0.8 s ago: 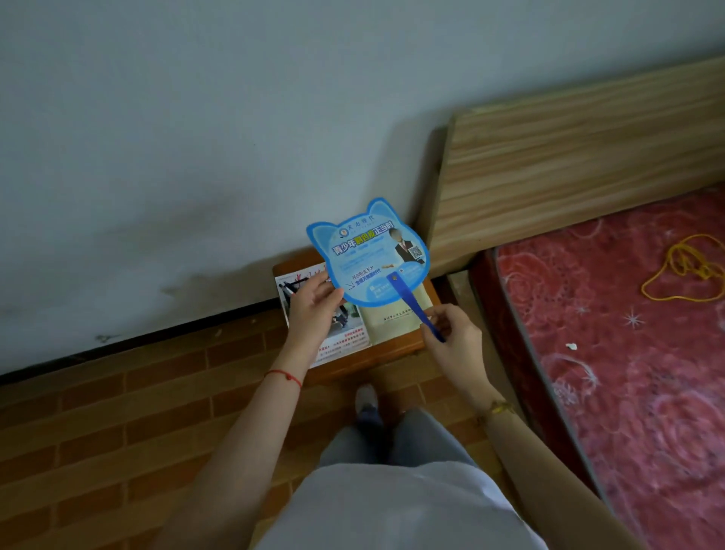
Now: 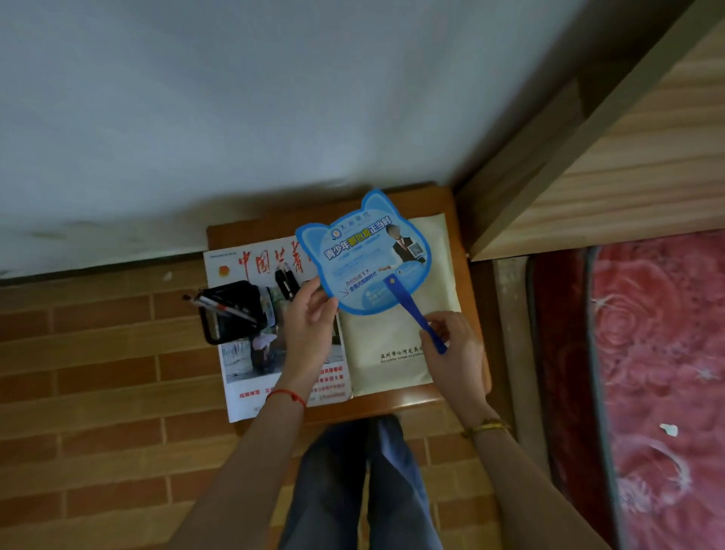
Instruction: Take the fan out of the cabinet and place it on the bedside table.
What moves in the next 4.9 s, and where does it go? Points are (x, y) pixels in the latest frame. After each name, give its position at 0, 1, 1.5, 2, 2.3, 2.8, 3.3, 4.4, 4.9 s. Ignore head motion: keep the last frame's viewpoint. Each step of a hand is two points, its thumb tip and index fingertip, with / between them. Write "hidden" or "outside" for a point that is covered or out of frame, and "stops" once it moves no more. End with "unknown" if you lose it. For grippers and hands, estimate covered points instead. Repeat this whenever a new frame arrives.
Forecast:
blue cat-shaped hand fan: (366, 259) (354, 287) (354, 287) (354, 287) (354, 287) (354, 287) hidden hidden hidden
left hand: (334, 300)/(330, 277) (303, 386)/(290, 338) unknown
right hand: (425, 335)/(425, 323) (493, 385)/(500, 344) outside unknown

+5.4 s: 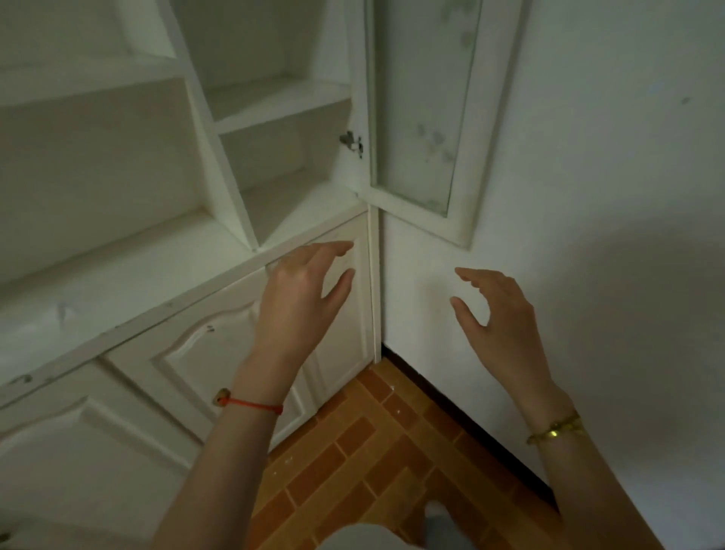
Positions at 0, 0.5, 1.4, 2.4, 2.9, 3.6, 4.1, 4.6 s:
white glass cabinet door with stickers: (428, 102) (428, 102) outside outside outside outside stops
left hand: (348, 273)/(346, 247) (462, 110)/(455, 83) (480, 62)/(454, 10) (261, 84)/(224, 34) (216, 80)/(184, 36) (202, 80)/(172, 40) stops
right hand: (456, 300)/(458, 272) (507, 149)/(513, 126) (463, 115)/(474, 88) (272, 125)/(273, 78) (229, 119)/(233, 74) (216, 118)/(224, 73) (210, 114)/(217, 70) (218, 118)/(219, 73)

